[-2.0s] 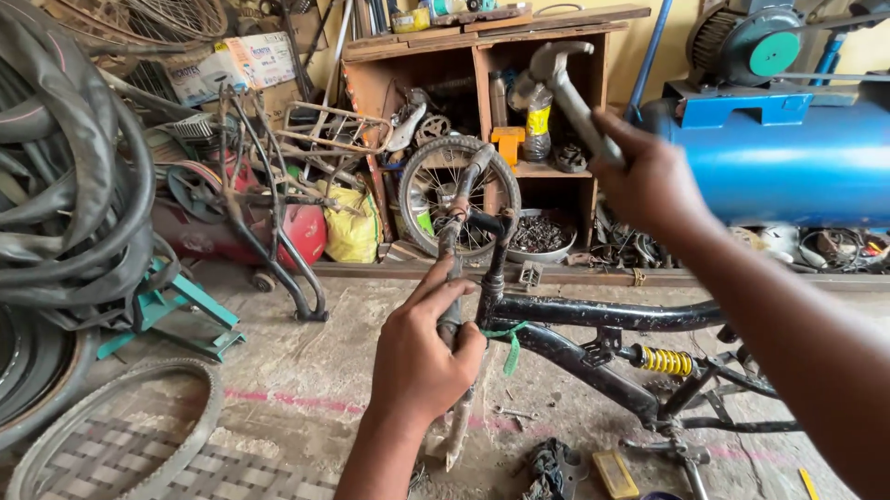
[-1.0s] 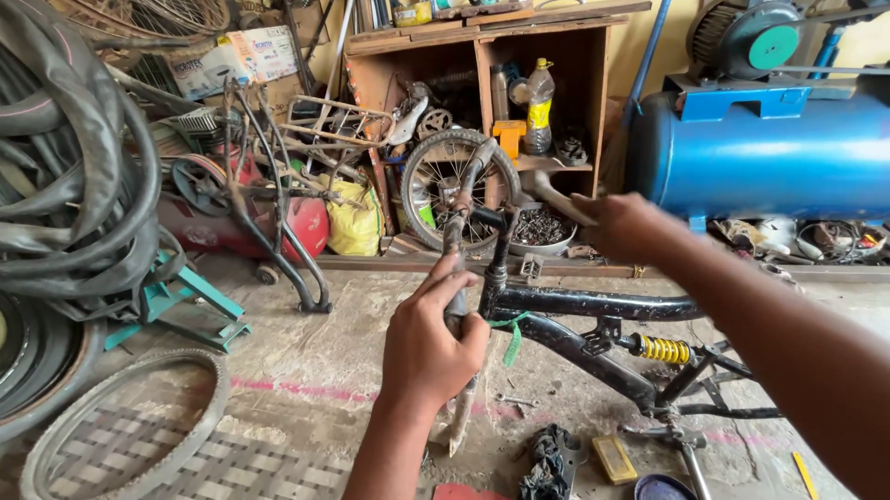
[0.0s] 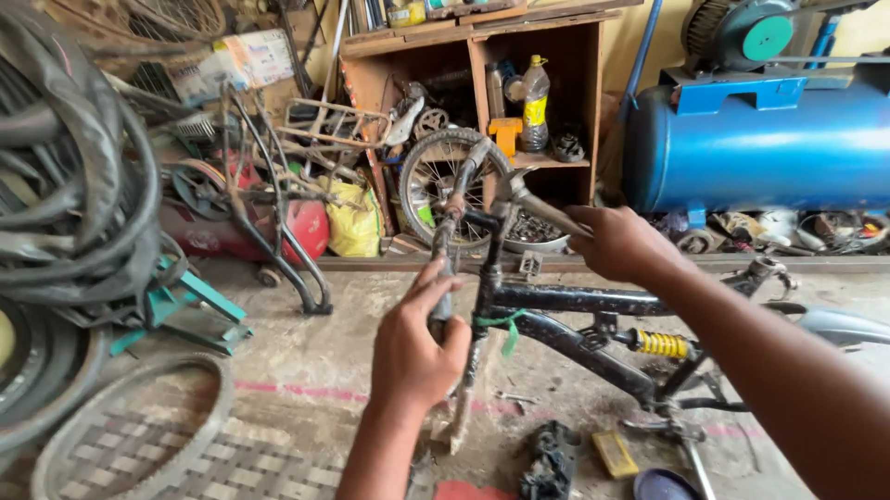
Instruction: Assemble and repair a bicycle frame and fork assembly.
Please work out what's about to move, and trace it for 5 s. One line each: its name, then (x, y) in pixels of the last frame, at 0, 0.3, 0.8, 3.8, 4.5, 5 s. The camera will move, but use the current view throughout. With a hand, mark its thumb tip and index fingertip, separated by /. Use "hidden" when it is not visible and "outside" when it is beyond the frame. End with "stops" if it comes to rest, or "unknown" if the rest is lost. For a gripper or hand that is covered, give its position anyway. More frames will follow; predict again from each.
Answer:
metal claw hammer: (551, 214) (670, 232) (768, 387) (703, 461) hidden hidden
steel combination wrench: hidden hidden hidden outside (598, 186) (577, 208)
black bicycle frame with handlebar and fork: (553, 311) (558, 308) (623, 306) (535, 298) (559, 321) (567, 299)
left hand: (453, 316)/(458, 284) (456, 311)/(459, 277) (481, 291)/(485, 257) (402, 326)/(405, 292) (462, 342)/(449, 266) (477, 322)/(447, 263)
right hand: (571, 244)/(567, 217) (660, 270)/(685, 262) (732, 376)/(742, 391) outside (650, 175)/(644, 177) (635, 189)/(621, 188)

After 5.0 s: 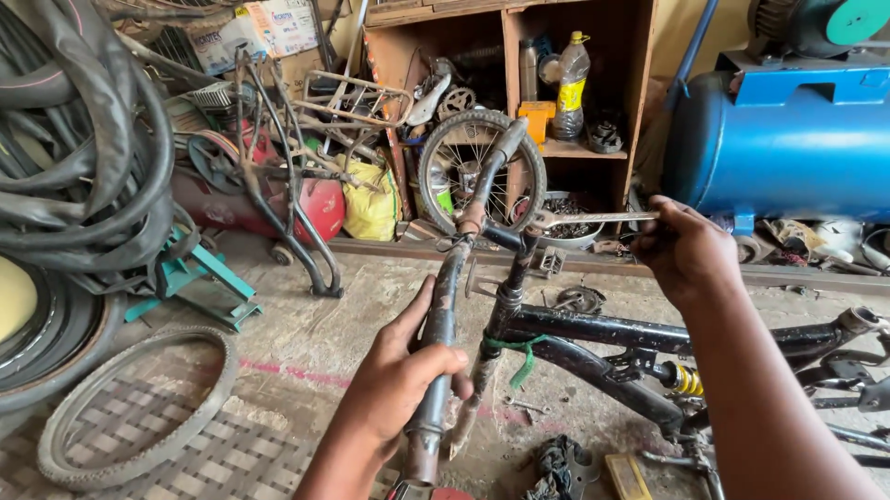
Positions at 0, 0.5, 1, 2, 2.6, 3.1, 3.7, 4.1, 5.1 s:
steel combination wrench: (598, 218) (597, 225) (557, 283) (587, 238) (571, 273) (561, 278) (567, 276) (575, 272) (568, 170)
black bicycle frame with handlebar and fork: (570, 336) (574, 336) (540, 342) (535, 346) (541, 349) (538, 347) (540, 348) (543, 350) (531, 345)
left hand: (460, 358)/(437, 279) (459, 359)/(444, 281) (451, 356)/(426, 280) (452, 306)/(439, 240) (457, 307)/(440, 245) (463, 305)/(447, 243) (466, 302)/(448, 245) (465, 302)/(448, 246) (458, 297)/(451, 240)
right hand: (669, 201)/(653, 198) (656, 205)/(645, 208) (550, 283)/(545, 264) (601, 211)/(601, 216) (529, 244)/(523, 234) (529, 232)/(530, 232) (526, 239)/(533, 242) (528, 241)/(532, 242) (561, 125)/(550, 147)

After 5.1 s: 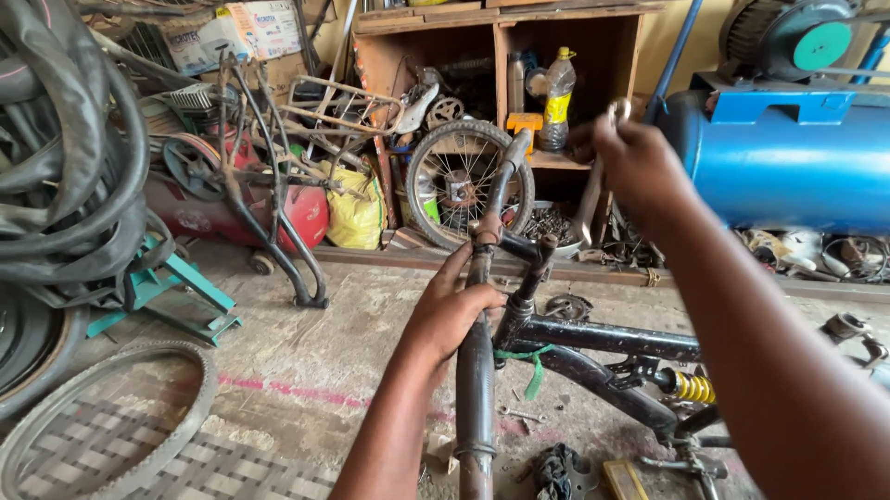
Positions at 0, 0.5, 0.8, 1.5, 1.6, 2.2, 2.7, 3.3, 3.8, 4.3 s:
steel combination wrench: (598, 174) (586, 208) (568, 203) (575, 218) (593, 229) (518, 243) (538, 193) (612, 249) (648, 228) (477, 208)
black bicycle frame with handlebar and fork: (567, 344) (571, 337) (570, 337) (570, 335) (573, 339) (577, 344) (557, 339) (566, 341) (589, 348) (665, 357)
left hand: (496, 297)/(479, 241) (507, 290)/(493, 224) (501, 290)/(493, 223) (500, 292)/(491, 219) (498, 291)/(483, 226) (499, 280)/(493, 251) (490, 288)/(484, 263) (485, 281)/(468, 242) (493, 275)/(484, 242) (482, 184)/(495, 193)
right hand: (594, 130)/(578, 151) (604, 164)/(608, 159) (575, 162)/(571, 162) (581, 178)/(579, 188) (612, 194)/(612, 207) (516, 254)/(507, 236) (514, 165)/(531, 179) (625, 244)/(641, 254) (666, 228)/(674, 224) (521, 300)/(529, 243)

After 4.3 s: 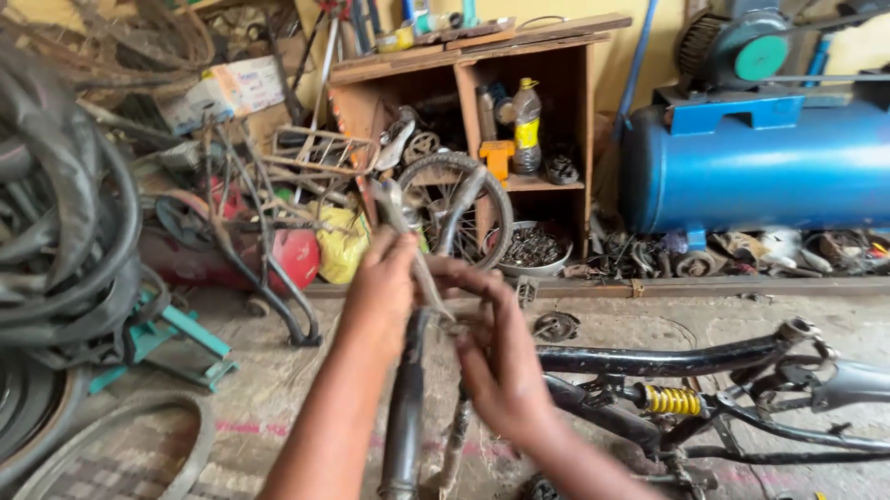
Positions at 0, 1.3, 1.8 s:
steel combination wrench: (414, 257) (432, 264) (419, 269)
black bicycle frame with handlebar and fork: (563, 374) (550, 365) (541, 382)
left hand: (416, 237)/(429, 242) (431, 235)/(427, 221) (417, 199)/(403, 200)
right hand: (445, 337)/(444, 289) (373, 473)/(384, 436) (369, 479)/(368, 468)

